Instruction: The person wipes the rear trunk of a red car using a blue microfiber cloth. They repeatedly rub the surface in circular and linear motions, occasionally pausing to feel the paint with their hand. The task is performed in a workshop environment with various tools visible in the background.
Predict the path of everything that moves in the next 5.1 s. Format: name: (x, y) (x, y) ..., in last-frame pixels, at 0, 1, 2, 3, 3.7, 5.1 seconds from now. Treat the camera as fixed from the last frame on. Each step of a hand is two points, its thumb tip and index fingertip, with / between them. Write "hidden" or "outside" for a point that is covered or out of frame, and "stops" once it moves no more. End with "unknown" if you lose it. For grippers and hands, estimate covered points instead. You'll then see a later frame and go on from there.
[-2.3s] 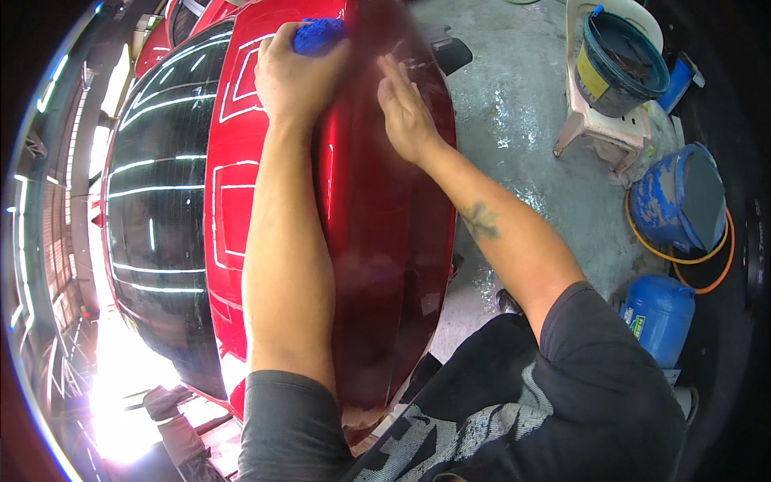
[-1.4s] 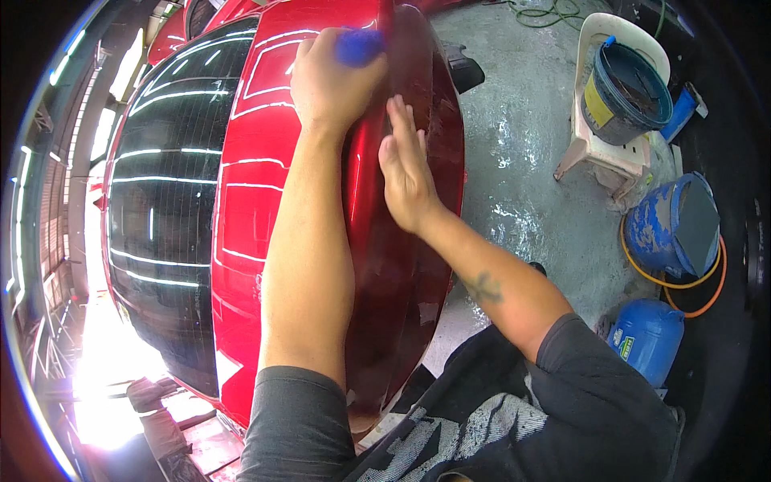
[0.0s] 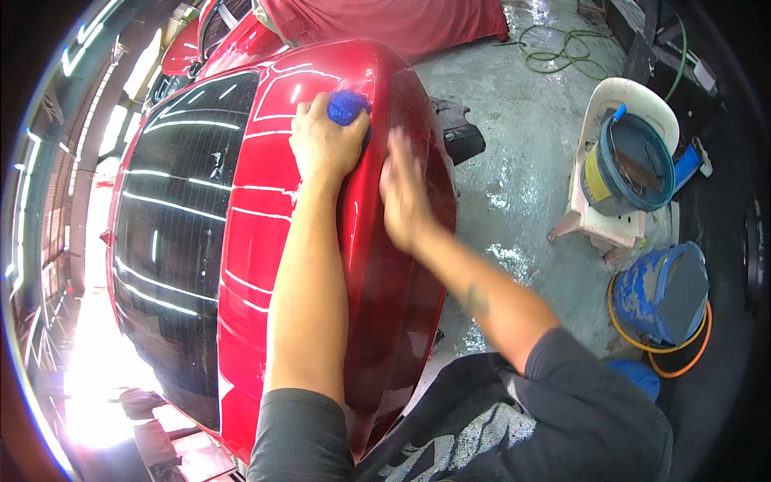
right hand: (383, 186)/(396, 146) (380, 238)/(387, 188) (390, 121)/(396, 95) (410, 141)/(415, 117) (422, 134)/(430, 117) (407, 196)/(419, 165)

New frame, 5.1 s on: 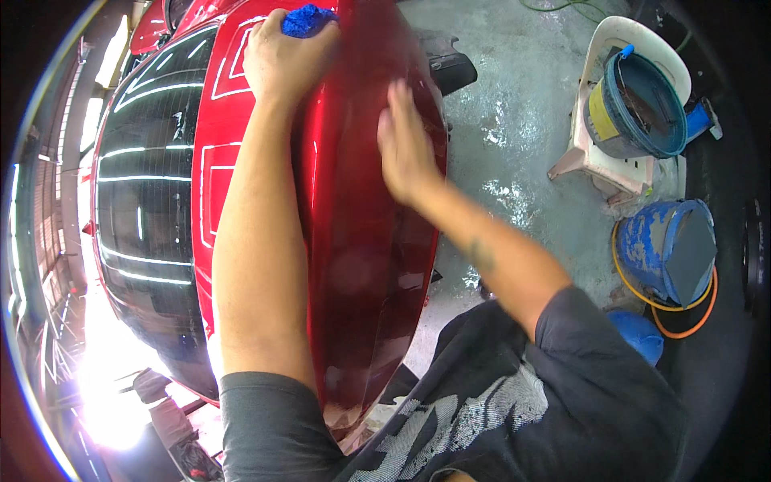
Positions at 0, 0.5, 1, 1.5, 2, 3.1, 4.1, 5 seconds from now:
blue microfiber cloth: (307, 22) (303, 54) (301, 57) (297, 58) (296, 58) (302, 61) (306, 70) (290, 149)
black sanding block: hidden hidden hidden (462, 107) (403, 157) hidden hidden hidden
left hand: (334, 28)/(292, 21) (329, 59)/(284, 46) (331, 58)/(288, 48) (327, 60)/(286, 52) (324, 59)/(281, 50) (328, 63)/(291, 57) (331, 85)/(296, 60) (316, 160)/(278, 141)
right hand: (383, 126)/(397, 91) (381, 179)/(391, 136) (384, 205)/(396, 159) (470, 98)/(461, 91) (393, 137)/(398, 143) (389, 83)/(395, 58) (364, 279)/(373, 229) (352, 303)/(357, 259)

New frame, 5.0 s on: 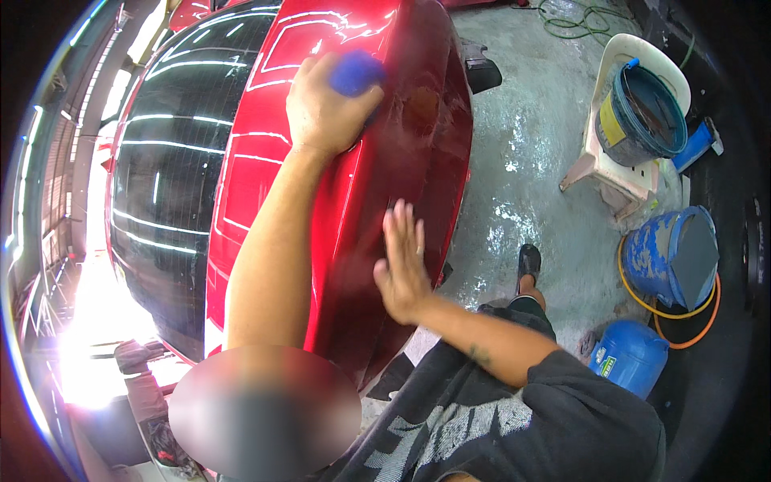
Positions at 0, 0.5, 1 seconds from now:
right hand: (381, 234)/(395, 186) (373, 217)/(389, 167) (379, 166)/(396, 119)

